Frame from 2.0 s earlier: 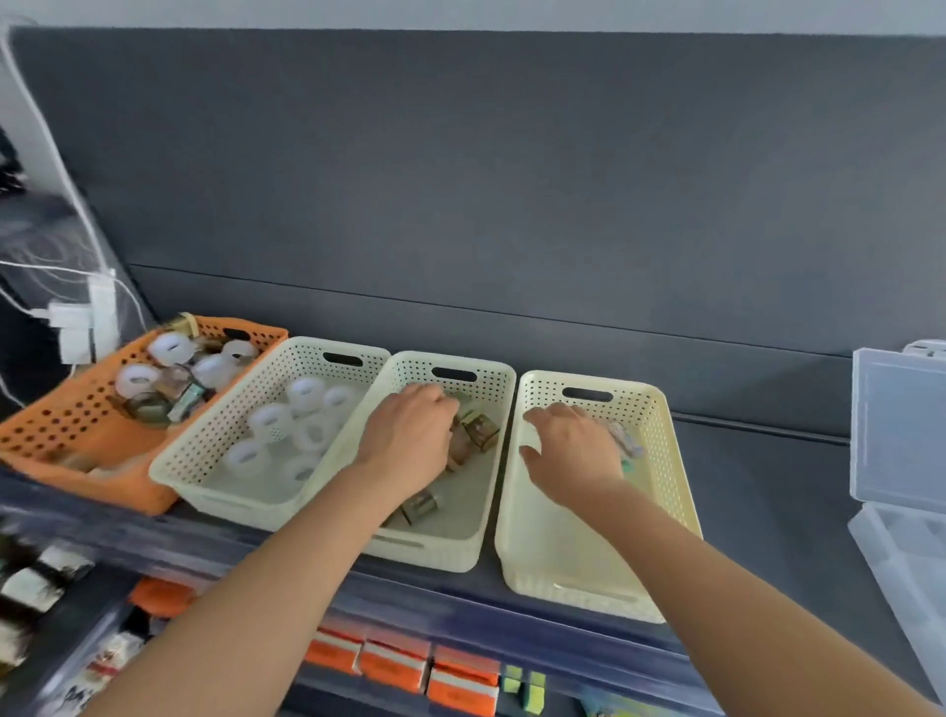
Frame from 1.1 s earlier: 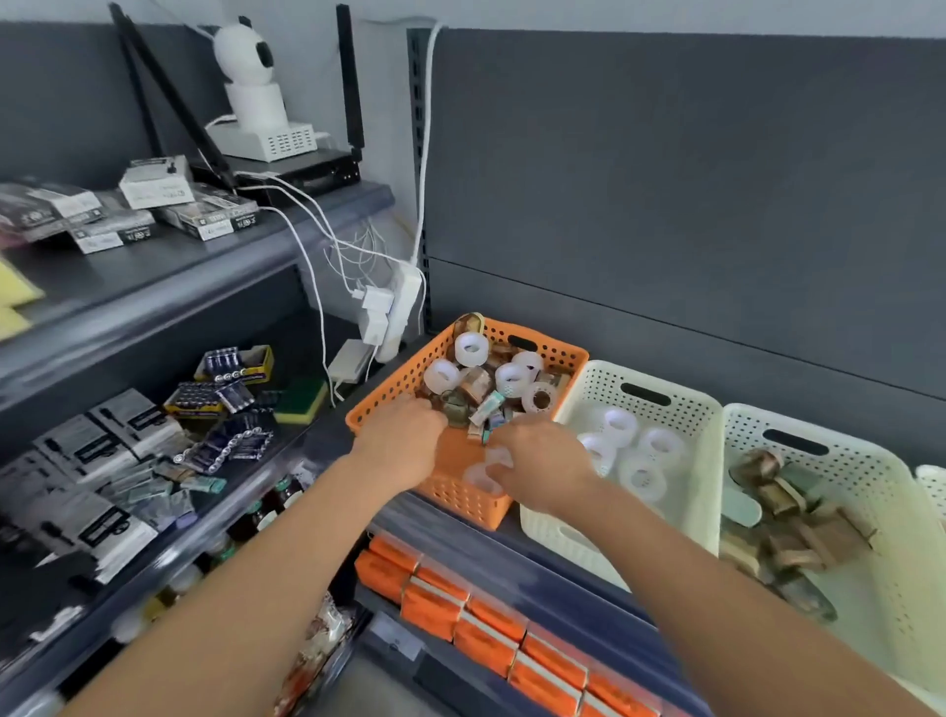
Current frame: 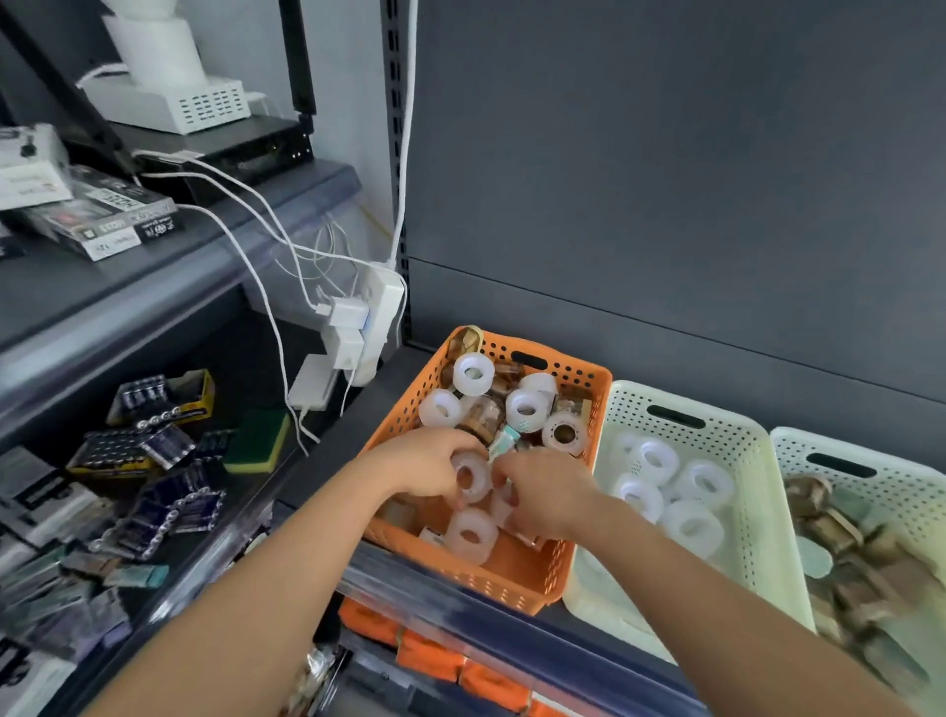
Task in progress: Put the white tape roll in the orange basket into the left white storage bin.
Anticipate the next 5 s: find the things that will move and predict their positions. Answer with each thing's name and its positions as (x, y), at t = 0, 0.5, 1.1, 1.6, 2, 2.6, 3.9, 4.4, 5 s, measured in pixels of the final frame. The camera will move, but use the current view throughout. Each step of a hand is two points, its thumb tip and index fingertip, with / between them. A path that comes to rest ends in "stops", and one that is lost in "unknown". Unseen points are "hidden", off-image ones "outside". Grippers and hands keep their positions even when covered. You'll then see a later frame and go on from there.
white tape roll: (470, 476) (547, 410) (573, 500) (594, 577) stops
white tape roll: (504, 506) (587, 438) (621, 525) (650, 601) stops
white tape roll: (470, 535) (470, 535) (470, 535) (470, 535) (470, 535) (462, 499) (659, 567) stops
white tape roll: (440, 409) (440, 409) (440, 409) (440, 409) (440, 409) (458, 406) (604, 536) stops
brown translucent sharpener: (399, 512) (399, 512) (399, 512) (399, 512) (399, 512) (399, 512) hidden hidden (498, 417)
brown translucent sharpener: hidden (557, 489) (557, 489) (557, 489) (557, 489) (557, 489) (557, 489) (560, 464) (563, 435)
left hand: (464, 504)/(492, 454) (554, 413)/(565, 391) (632, 548)/(634, 553) (587, 489)/(599, 489) (431, 446)/(448, 444) (439, 391)/(460, 388) (552, 452)/(556, 451) (394, 496)/(410, 490) (522, 440)/(517, 423)
right hand: (509, 501)/(499, 479) (597, 422)/(585, 410) (686, 625)/(675, 603) (620, 541)/(613, 542) (489, 504)/(486, 494) (456, 514)/(470, 497) (610, 477)/(608, 478) (548, 484)/(545, 475) (553, 433)/(558, 414)

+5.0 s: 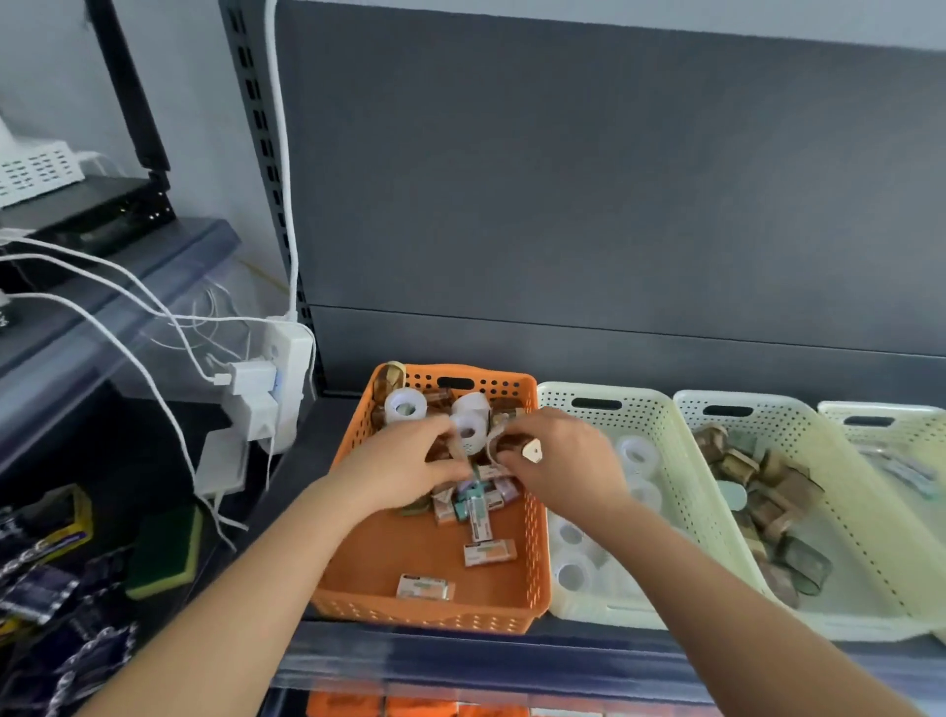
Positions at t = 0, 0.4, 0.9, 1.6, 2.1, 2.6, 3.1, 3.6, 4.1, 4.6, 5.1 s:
brown translucent sharpener: (446, 446) (621, 431) (790, 510) hidden hidden hidden hidden hidden hidden hidden hidden
brown translucent sharpener: (513, 448) (684, 445) (823, 522) hidden hidden hidden hidden hidden hidden hidden hidden
small wrapped erasers: (426, 588) (426, 588) (426, 588) (426, 588) (426, 588) (438, 579) (433, 532) (603, 423) (901, 446) (930, 526) (923, 530)
small wrapped erasers: (489, 551) (489, 551) (489, 551) (489, 551) (489, 551) (475, 537) (471, 510) (655, 426) outside (916, 504) hidden
left hand: (475, 463)/(465, 447) (628, 433)/(628, 404) (811, 518)/(779, 513) (671, 470)/(664, 465) (410, 573)/(419, 559) (441, 592)/(422, 566) (452, 550)/(430, 547) (624, 424)/(604, 441) (910, 451)/(892, 465) (908, 521)/(890, 522) (813, 435)/(810, 429)
right hand: (502, 448)/(501, 429) (670, 448)/(663, 433) (830, 523)/(812, 508) (721, 477)/(706, 479) (497, 539)/(483, 505) (488, 510)/(471, 499) (468, 515)/(489, 510) (644, 427)/(674, 438) (927, 469)/outside outside/(935, 503) (863, 445)/(845, 420)

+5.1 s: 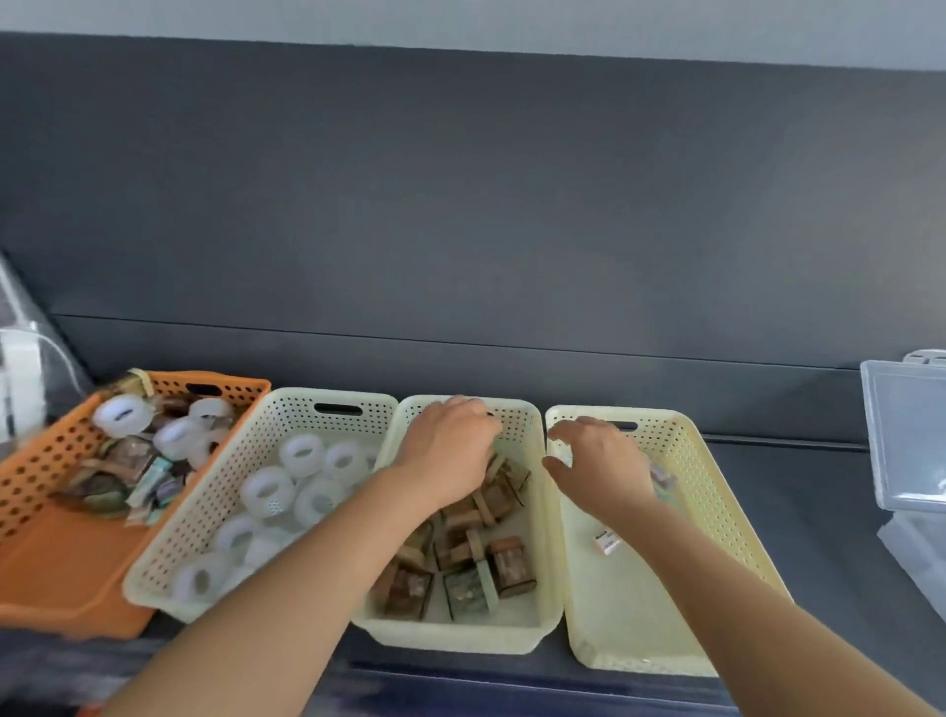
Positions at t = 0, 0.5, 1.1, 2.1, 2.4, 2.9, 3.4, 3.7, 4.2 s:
white tape roll: (180, 436) (180, 436) (180, 436) (180, 436) (180, 436) (180, 436) (181, 438) (182, 439) (179, 406)
white tape roll: (210, 448) (210, 448) (210, 448) (210, 448) (210, 448) (210, 448) (203, 451) (198, 454) (191, 429)
green translucent sharpener: hidden hidden (114, 502) (336, 432) (434, 510) (425, 510) hidden hidden hidden
brown translucent sharpener: (127, 457) (126, 460) (126, 464) (393, 433) (472, 495) (441, 476) hidden hidden hidden
left hand: (478, 438)/(491, 433) (179, 454)/(202, 441) (94, 500)/(100, 473) (342, 437)/(347, 405) (420, 495)/(432, 474) (395, 496)/(423, 445) (185, 429)/(200, 431) (141, 445)/(180, 424) (164, 407)/(171, 405)
right hand: (545, 448)/(544, 423) (264, 460)/(265, 436) (124, 479)/(117, 441) (376, 448)/(402, 410) (469, 501)/(466, 483) (445, 483)/(445, 458) (226, 443)/(239, 425) (190, 443)/(199, 435) (207, 414)/(199, 412)

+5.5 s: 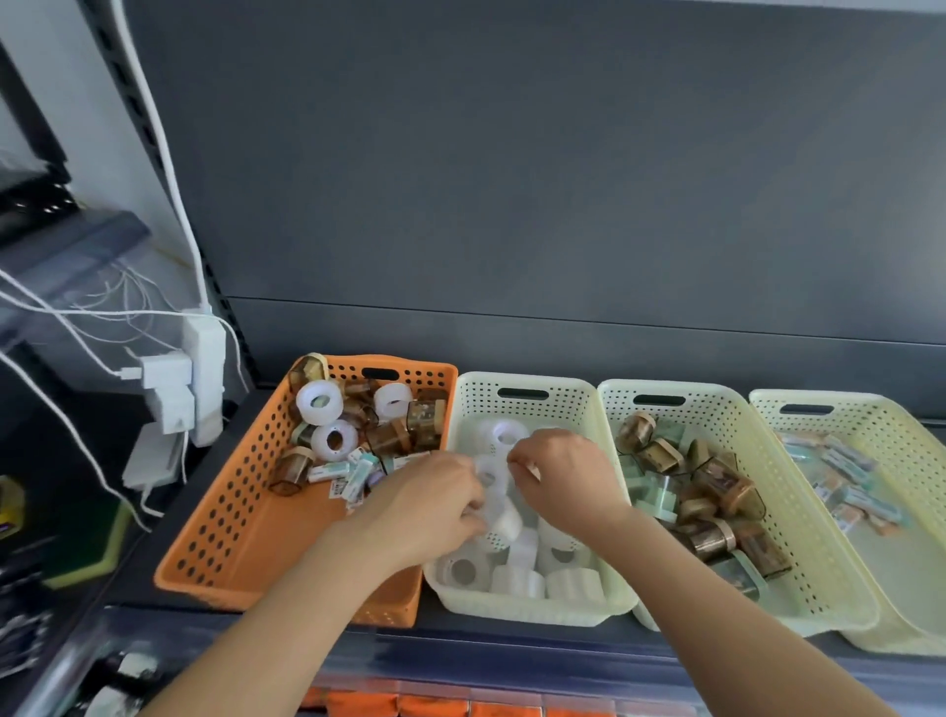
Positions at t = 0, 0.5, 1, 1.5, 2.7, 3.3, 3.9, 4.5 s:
white tape roll: (319, 401) (319, 401) (319, 401) (319, 401) (319, 401) (319, 401) (324, 400) (319, 436)
brown translucent sharpener: (291, 470) (347, 449) (407, 426) (472, 401) (649, 491) hidden hidden hidden
brown translucent sharpener: (426, 418) (408, 417) (393, 416) (509, 395) (710, 486) hidden hidden hidden
left hand: (485, 512)/(459, 520) (288, 454)/(300, 464) (300, 465)/(293, 464) (486, 410)/(483, 379) (648, 492)/(643, 486) (363, 448)/(371, 445) (300, 414)/(317, 403) (300, 438)/(315, 437)
right hand: (519, 454)/(516, 466) (404, 429)/(389, 413) (407, 416)/(392, 395) (505, 405)/(516, 368) (695, 496)/(687, 462) (429, 444)/(426, 418) (376, 444)/(371, 417) (390, 409)/(381, 388)

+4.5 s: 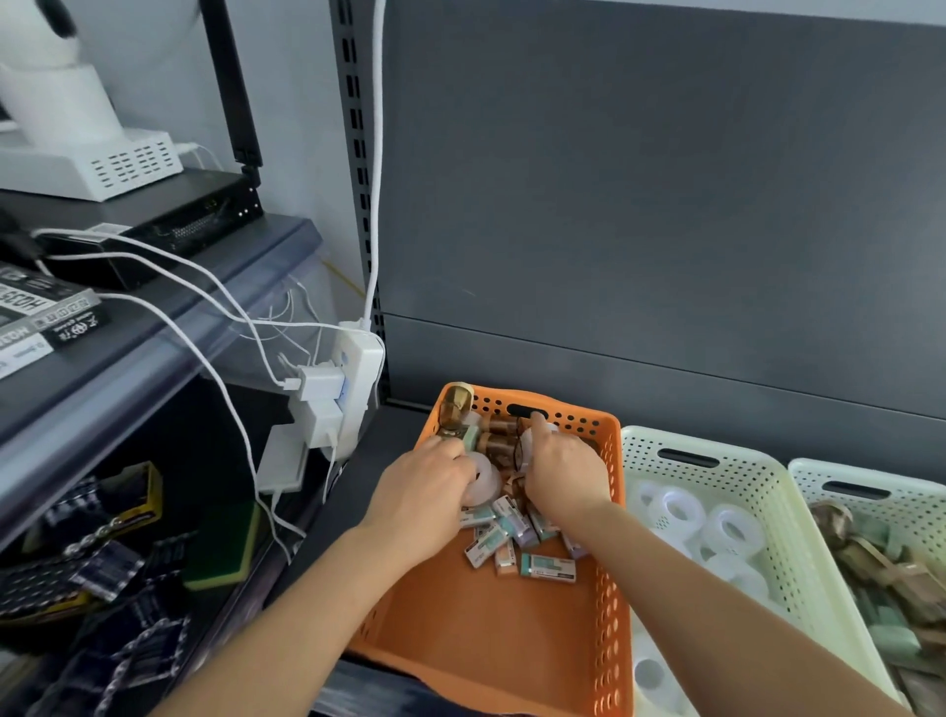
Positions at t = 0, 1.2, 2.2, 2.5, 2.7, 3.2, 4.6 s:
white tape roll: (476, 478) (680, 532) (675, 545) stops
white tape roll: (529, 442) (746, 534) (736, 537) stops
white tape roll: (476, 479) (476, 479) (476, 479) (476, 479) (463, 484) (455, 489) (455, 489)
handful of pastel erasers: (485, 535) (485, 535) (493, 532) (486, 519) (485, 525) (478, 523) outside
handful of pastel erasers: (520, 525) (520, 525) (523, 538) (502, 516) (496, 525) (498, 526) outside
left hand: (461, 479)/(475, 480) (662, 542)/(689, 525) (467, 533)/(469, 513) (482, 536)/(469, 507) (468, 534)/(472, 519) (472, 527)/(472, 513) outside
right hand: (545, 456)/(535, 430) (753, 556)/(749, 537) (541, 553)/(532, 524) (503, 527)/(510, 508) (511, 523)/(503, 503) (492, 531)/(499, 517) outside

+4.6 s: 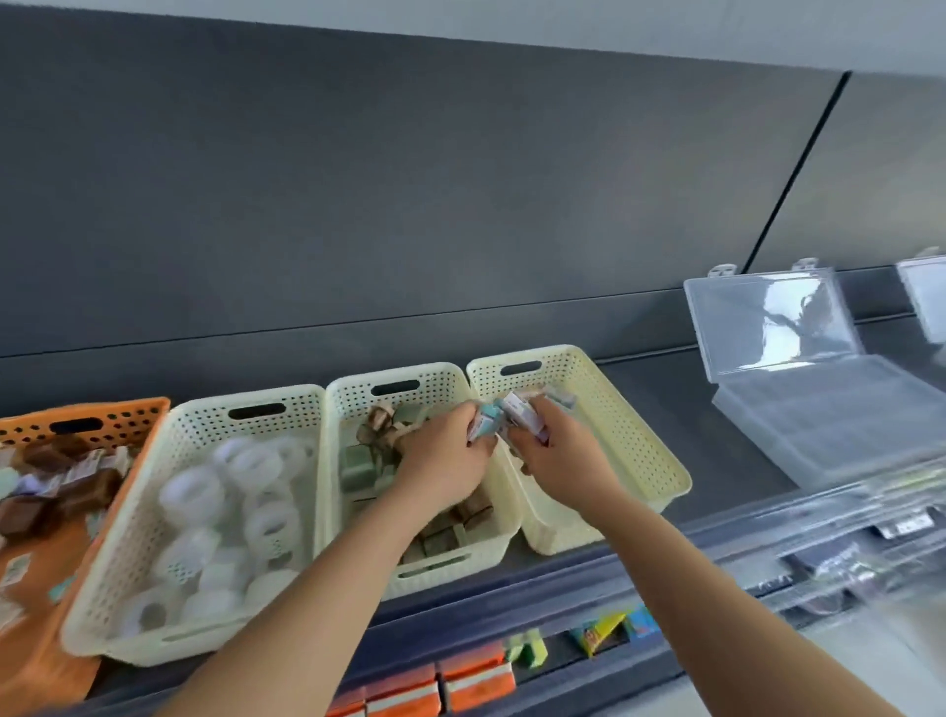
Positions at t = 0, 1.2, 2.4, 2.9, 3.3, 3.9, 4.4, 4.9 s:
handful of pastel erasers: (485, 423) hidden hidden hidden hidden (540, 466) stops
handful of pastel erasers: (525, 414) hidden hidden hidden hidden (560, 437) stops
brown translucent sharpener: (52, 511) (52, 511) (52, 511) (70, 510) (63, 460) (302, 394) (382, 419) hidden
brown translucent sharpener: (87, 495) (87, 495) (87, 495) (87, 496) (82, 455) (336, 403) (410, 441) hidden
left hand: (493, 429)/(496, 410) (482, 445)/(480, 422) outside (2, 544)/(41, 482) (50, 469)/(40, 424) (299, 408)/(288, 371) (348, 452)/(389, 414) (284, 438)/(286, 425)
right hand: (511, 423)/(518, 430) (530, 435)/(521, 412) (54, 535)/(56, 511) (97, 491)/(97, 471) (68, 468)/(86, 429) (321, 418)/(346, 385) (415, 420)/(416, 426) (331, 419)/(333, 400)

